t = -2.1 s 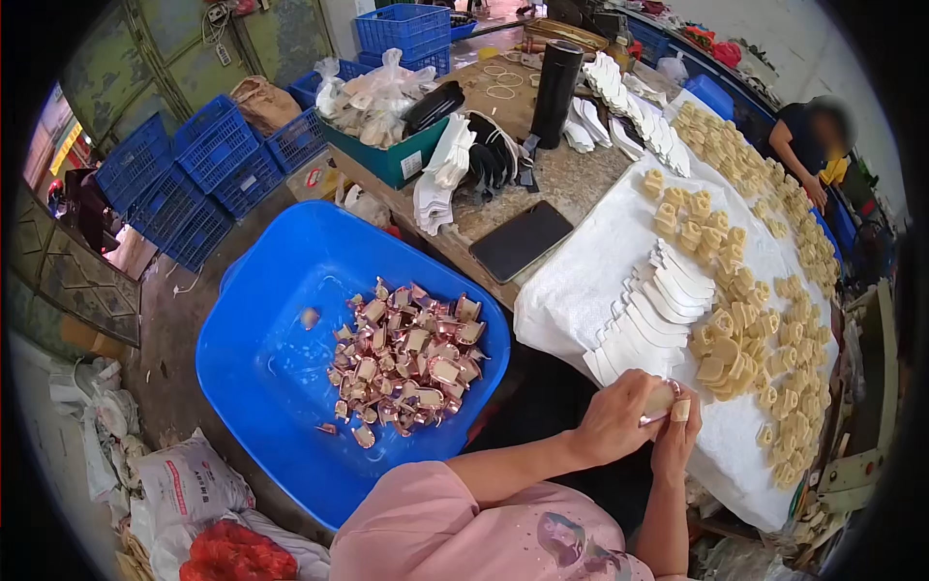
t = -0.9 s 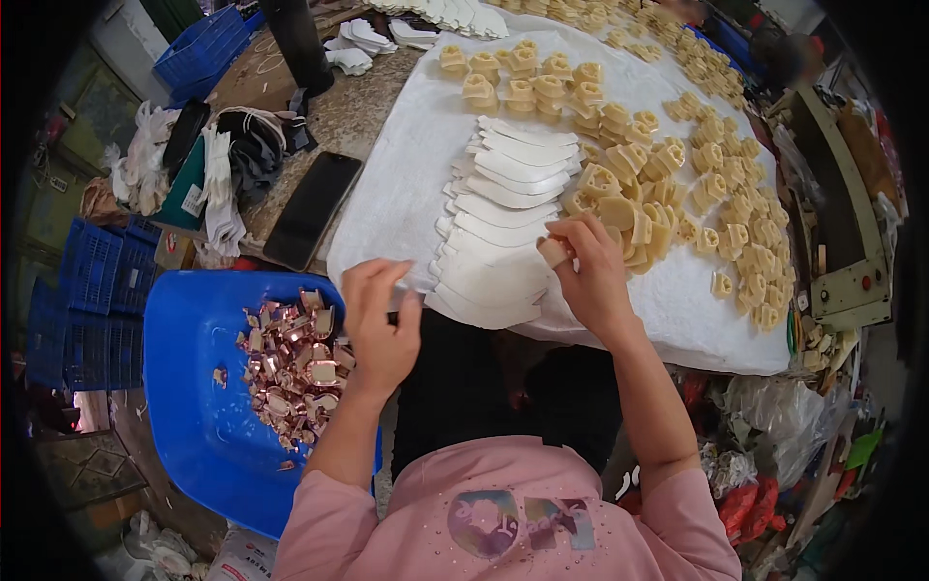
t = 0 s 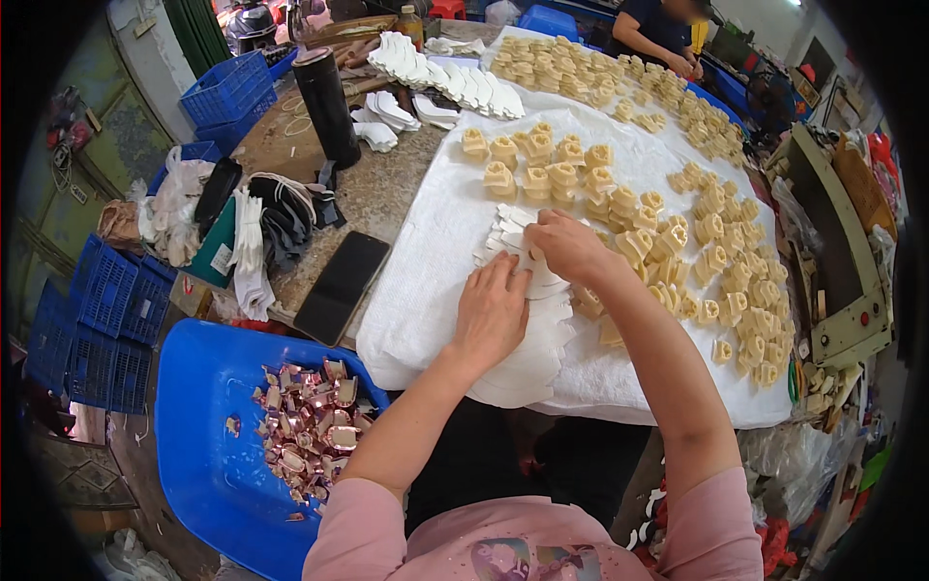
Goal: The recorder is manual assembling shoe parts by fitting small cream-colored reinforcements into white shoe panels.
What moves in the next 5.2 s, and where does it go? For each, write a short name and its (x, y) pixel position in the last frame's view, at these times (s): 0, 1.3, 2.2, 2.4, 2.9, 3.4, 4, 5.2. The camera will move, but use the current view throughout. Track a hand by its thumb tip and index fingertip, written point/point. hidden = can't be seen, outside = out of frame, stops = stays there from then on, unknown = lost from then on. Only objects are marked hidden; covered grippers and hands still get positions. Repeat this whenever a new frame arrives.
curved white panel with metallic pink back: (523, 219) (549, 223) (556, 222) (632, 181) (619, 385) (587, 392) (580, 396) (579, 395)
cream plastic heel block: (721, 352) (721, 352) (721, 352) (721, 352) (721, 352) (721, 352) (726, 350) (685, 384)
left hand: (519, 301)/(525, 271) (520, 299)/(525, 272) (527, 285)/(530, 250) (526, 282)/(527, 251) (604, 408)/(611, 382) (573, 390)/(590, 392) (543, 377)/(566, 373) (545, 383)/(565, 377)
right hand: (547, 249)/(538, 246) (562, 227)/(558, 232) (561, 225)/(564, 222) (654, 174)/(642, 178) (621, 397)/(628, 390) (592, 432)/(600, 416) (699, 363)/(714, 341) (682, 394)/(695, 371)

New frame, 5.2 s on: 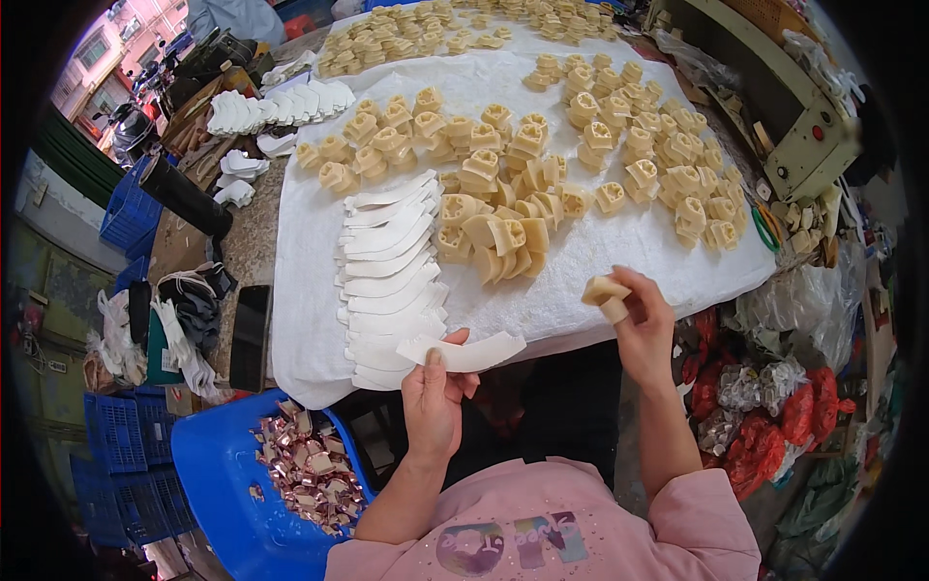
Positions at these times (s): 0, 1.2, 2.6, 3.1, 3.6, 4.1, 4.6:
curved white panel with metallic pink back: (462, 353) (469, 360) (493, 360) (502, 370) (509, 377) (492, 357) (530, 378)
cream plastic heel block: (602, 290) (504, 386) (500, 356) (520, 368) (521, 378) (481, 359) (516, 393)
left hand: (431, 352)/(461, 335) (452, 367)/(493, 347) (479, 369)/(484, 354) (502, 373)/(503, 352) (519, 375)/(509, 377) (477, 371)/(476, 369) (502, 405)/(503, 403)
right hand: (610, 300)/(612, 270) (514, 379)/(517, 369) (524, 373)/(519, 373) (519, 381)/(520, 367) (520, 388)/(522, 372) (514, 385)/(517, 363) (558, 380)/(536, 366)

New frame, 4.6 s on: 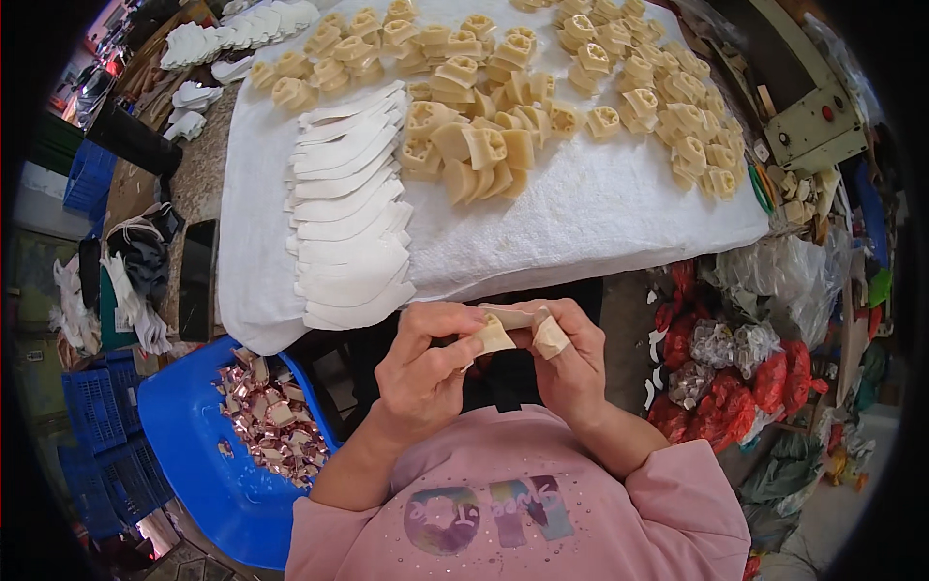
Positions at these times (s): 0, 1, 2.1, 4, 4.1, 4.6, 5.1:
curved white panel with metallic pink back: (508, 317) (510, 334) (498, 327) (476, 324) (481, 318) (498, 309) (492, 344)
cream plastic heel block: (492, 336) (513, 339) (506, 334) (479, 327) (485, 323) (488, 302) (490, 325)
left hand: (474, 348)/(477, 348) (493, 347)/(498, 351) (499, 316)/(487, 309) (480, 321)/(472, 269) (484, 326)/(468, 257) (523, 337)/(469, 256) (487, 342)/(491, 293)
right hand: (541, 321)/(515, 302) (513, 337)/(500, 297) (502, 315)/(518, 301) (501, 333)/(471, 295) (499, 330)/(474, 290) (498, 302)/(499, 285) (504, 300)/(501, 300)

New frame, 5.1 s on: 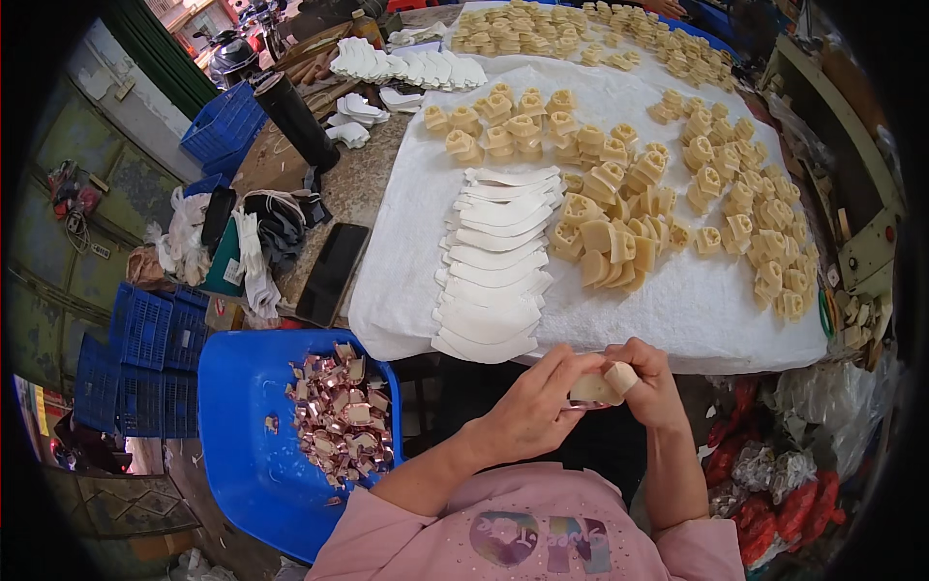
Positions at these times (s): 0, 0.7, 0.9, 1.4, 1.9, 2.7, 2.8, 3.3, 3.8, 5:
curved white panel with metallic pink back: (589, 402) (589, 365) (589, 361) (564, 350) (379, 360) hidden hidden hidden hidden hidden
cream plastic heel block: (592, 388) (591, 375) (590, 372) (569, 361) (379, 366) hidden hidden hidden hidden hidden
curved white panel with metallic pink back: (485, 350) (485, 350) (485, 350) (485, 350) (485, 350) (460, 345) (451, 338) (462, 340) (636, 332) (572, 328)
left hand: (585, 401)/(605, 361) (602, 381)/(585, 353) (602, 381)/(581, 355) (586, 366)/(559, 345) (398, 363)/(374, 352) (459, 337)/(434, 306) (462, 339)/(436, 306) (465, 342)/(458, 316) (437, 347)/(409, 321) (540, 333)/(555, 322)
right hand: (607, 371)/(603, 371) (609, 354)/(598, 351) (618, 355)/(597, 346) (594, 343)/(572, 334) (547, 322)/(546, 300) (491, 334)/(469, 314) (473, 328)/(457, 313) (501, 335)/(482, 321) (648, 316)/(661, 311) (691, 276)/(704, 253)

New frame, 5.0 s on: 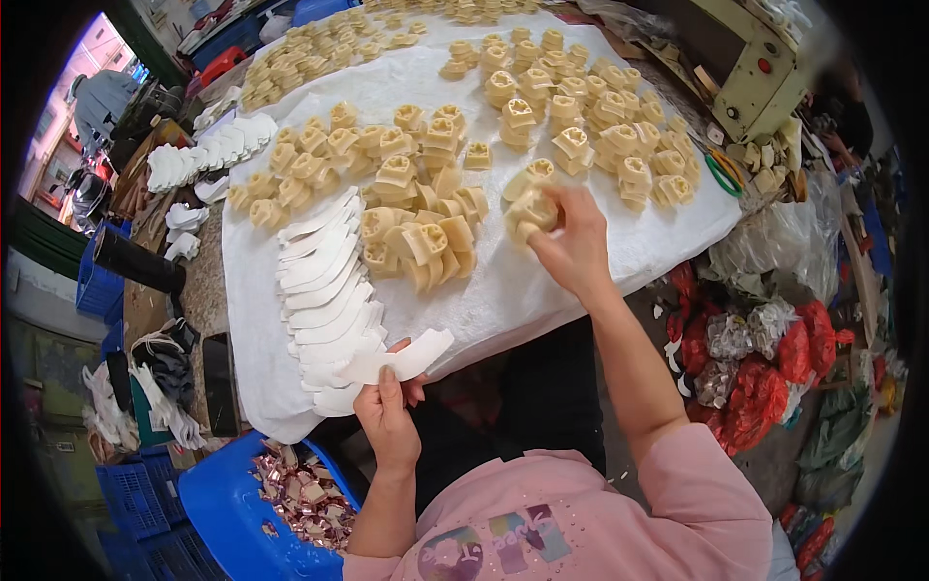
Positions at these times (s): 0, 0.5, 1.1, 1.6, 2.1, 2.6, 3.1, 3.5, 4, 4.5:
curved white panel with metallic pink back: (398, 360) (433, 365) (475, 341) (520, 295) (489, 294) (461, 305) (357, 342) (374, 365) (406, 388) (412, 380)
cream plastic heel block: (531, 222) (510, 273) (524, 269) (542, 261) (548, 269) (551, 265) (561, 272) (521, 306) (489, 391) (475, 385)
cream plastic heel block: (523, 208) (504, 255) (504, 271) (496, 268) stops
left hand: (390, 367)/(407, 345) (409, 365)/(433, 348) (453, 342)/(472, 323) (516, 303)/(524, 282) (488, 304)/(501, 288) (467, 312)/(478, 292) (377, 344)/(402, 321) (395, 360)/(415, 333) (414, 377)/(431, 342) (430, 385)/(454, 343)
right hand: (533, 222)/(536, 193) (527, 267)/(503, 242) (538, 284)/(519, 254) (563, 278)/(548, 244) (558, 276)/(553, 256) (562, 276)/(557, 254) (565, 279)/(566, 256) (531, 314)/(526, 288) (501, 392)/(502, 366) (493, 373)/(489, 365)

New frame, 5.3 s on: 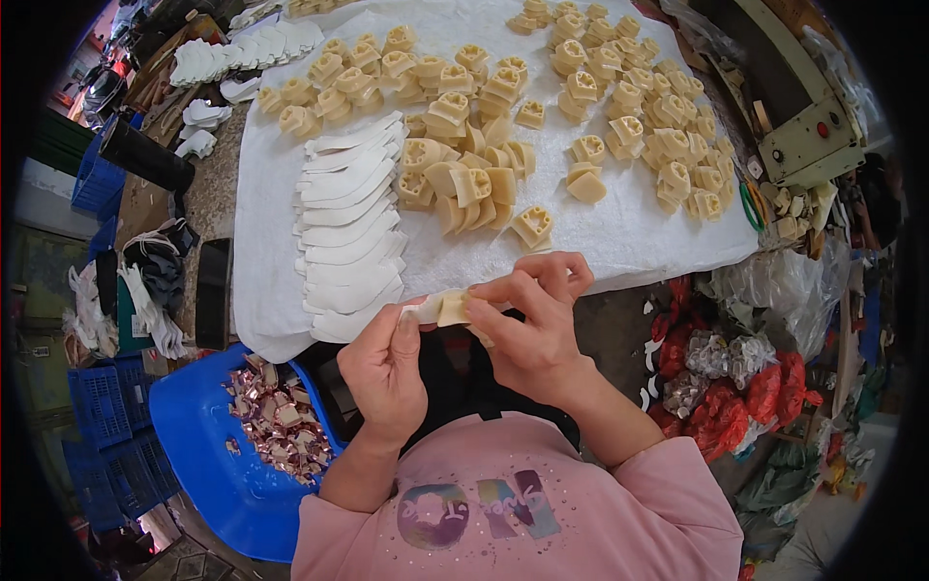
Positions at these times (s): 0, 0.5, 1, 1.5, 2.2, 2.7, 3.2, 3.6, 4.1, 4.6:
curved white panel with metallic pink back: (431, 308) (450, 301) (464, 328) (474, 332) (447, 322) (443, 291) (481, 328) (476, 320) (482, 362) (463, 327)
cream plastic heel block: (456, 306) (457, 301) (480, 330) (487, 341) (458, 329) (422, 312) (467, 352) (468, 331) (481, 362) (467, 333)
left hand: (408, 314)/(424, 300) (446, 314)/(442, 291) (460, 333)/(463, 311) (475, 332)/(466, 330) unknown
right hand: (486, 322)/(473, 311) (488, 319)/(479, 318) (487, 332)/(485, 316) (490, 346)/(487, 334) (468, 334)/(465, 322) (473, 350)/(476, 317) (517, 331)/(491, 318) (499, 332)/(476, 312) (485, 358)/(466, 312) (475, 311)/(458, 279)

